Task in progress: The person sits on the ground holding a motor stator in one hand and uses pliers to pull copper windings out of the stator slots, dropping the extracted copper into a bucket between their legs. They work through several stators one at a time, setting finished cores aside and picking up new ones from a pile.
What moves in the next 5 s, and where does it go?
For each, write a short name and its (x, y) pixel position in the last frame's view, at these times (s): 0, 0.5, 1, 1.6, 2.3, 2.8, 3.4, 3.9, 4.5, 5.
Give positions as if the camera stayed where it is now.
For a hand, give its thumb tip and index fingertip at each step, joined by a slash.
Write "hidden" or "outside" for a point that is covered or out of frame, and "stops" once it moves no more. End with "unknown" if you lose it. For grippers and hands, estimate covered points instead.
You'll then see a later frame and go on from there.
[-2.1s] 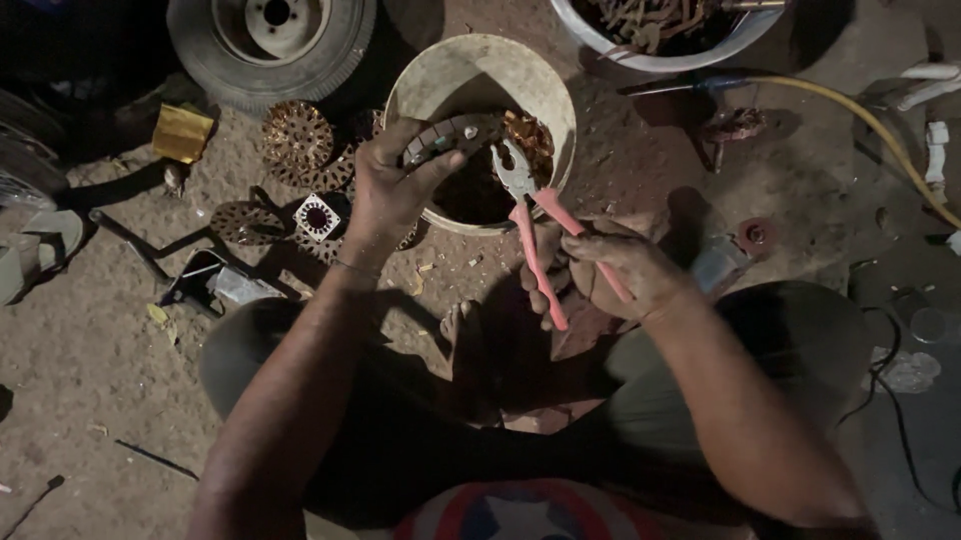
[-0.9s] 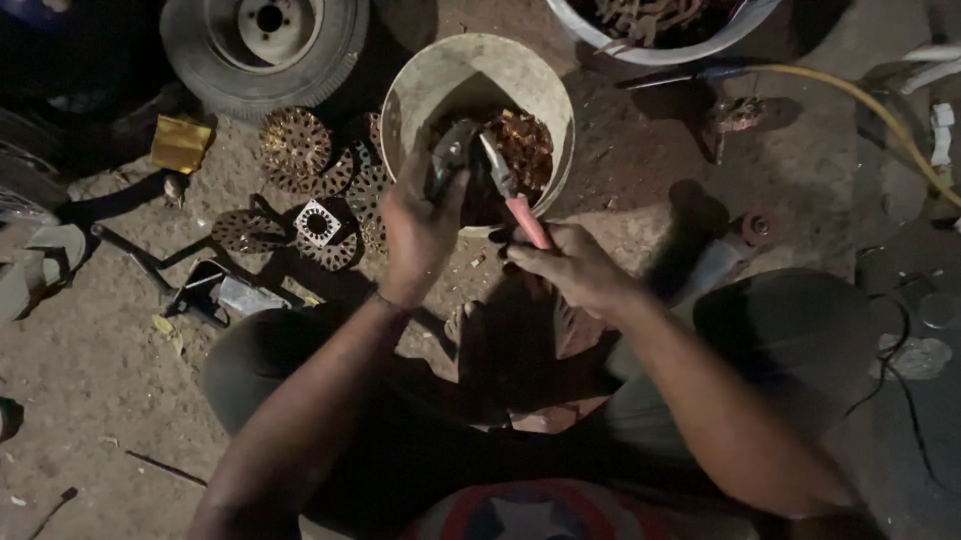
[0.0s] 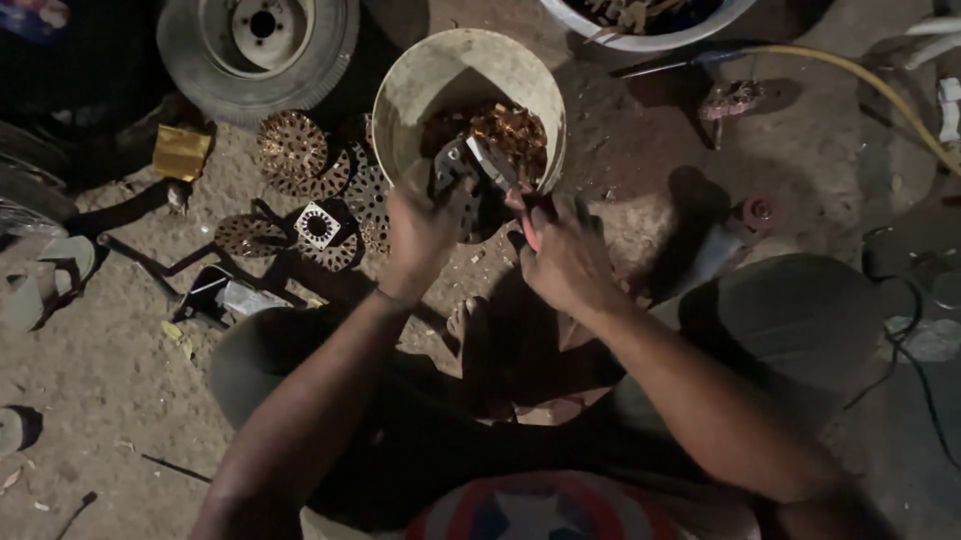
round dark slotted motor stator: (459, 186) (467, 188) (467, 173) (436, 155) (437, 148) (450, 167) (435, 146) (445, 149) (449, 174) (465, 163)
pink-handled pliers: (512, 195) (535, 198) (538, 204) (521, 206) (515, 213) (519, 195) (517, 215) (491, 196) (507, 190) (513, 192)
left hand: (468, 180)/(454, 170) (471, 171)/(471, 168) (456, 158)/(441, 132) (443, 146)/(430, 126) (452, 156)/(428, 146) (455, 153)/(436, 122) (444, 167)/(432, 135) (449, 155)/(439, 139) (455, 171)/(428, 139) (474, 164)/(425, 126)
right hand: (528, 252)/(537, 208) (538, 228)/(522, 234) (548, 250)/(531, 242) (563, 243)/(524, 227) (539, 257)/(538, 273) (528, 241)/(529, 230) (540, 244)/(517, 260) (492, 253)/(513, 257) (521, 246)/(531, 206) (511, 250)/(527, 246)

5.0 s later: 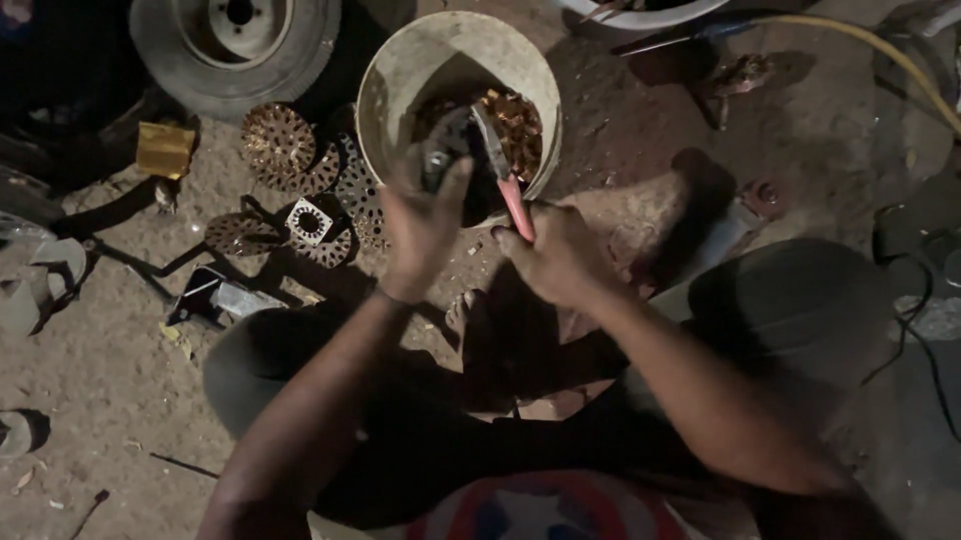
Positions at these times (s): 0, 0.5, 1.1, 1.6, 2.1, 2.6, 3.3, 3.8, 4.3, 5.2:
round dark slotted motor stator: (455, 156) (427, 148) (399, 140) (399, 118) (407, 121) (403, 140) (425, 161) (431, 174) (439, 165) (416, 146)
pink-handled pliers: (508, 183) (428, 204) (477, 214) (492, 183) (515, 182) (482, 211) (503, 176) (492, 174) (504, 172) (517, 178)
left hand: (465, 157)/(411, 117) (413, 184)/(382, 147) (368, 120)/(352, 114) (385, 110)/(388, 98) (406, 126)/(403, 120) (417, 151)/(411, 122) (430, 150)/(418, 120) (439, 167)/(420, 142) (429, 150)/(426, 136) (401, 126)/(394, 118)
right hand: (508, 244)/(524, 238) (432, 250)/(428, 233) (502, 272)/(505, 226) (544, 248)/(506, 219) (570, 220)/(538, 232) (504, 255)/(492, 260) (517, 241)/(520, 232) (516, 243)/(522, 188) (524, 195)/(507, 216) (531, 229)/(502, 211)

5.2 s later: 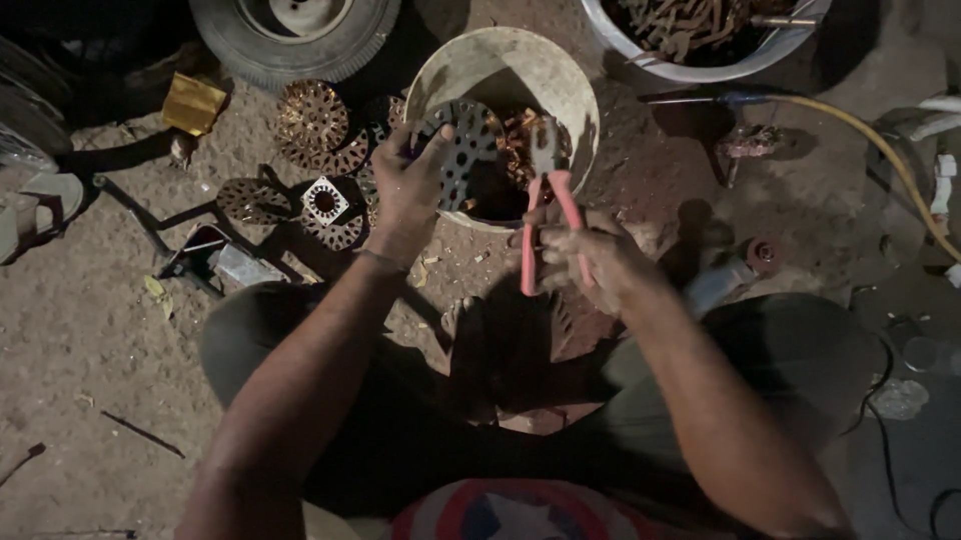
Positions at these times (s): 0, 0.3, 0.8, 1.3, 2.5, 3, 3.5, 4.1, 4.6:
round dark slotted motor stator: (461, 150) (461, 144) (452, 129) (465, 142) (466, 141) (481, 180) (473, 172) (493, 160) (466, 165)
pink-handled pliers: (548, 195) (538, 202) (538, 202) (528, 208) (532, 209) (538, 189) (529, 206) (552, 190) (583, 170)
left hand: (453, 130)/(445, 121) (456, 130)/(455, 128) (450, 127)/(456, 113) (473, 148)/(470, 124) (474, 155)/(464, 128) (483, 174)/(458, 131) (479, 168)/(475, 145) (468, 138)/(483, 131) (445, 140)/(448, 141)
right hand: (555, 242)/(527, 223) (575, 252)/(524, 219) (587, 260)/(532, 220) (518, 263)/(525, 269) (528, 257)/(529, 263) (550, 231)/(561, 208) (522, 255)/(530, 273) (575, 234)/(560, 249) (589, 230)/(574, 203)

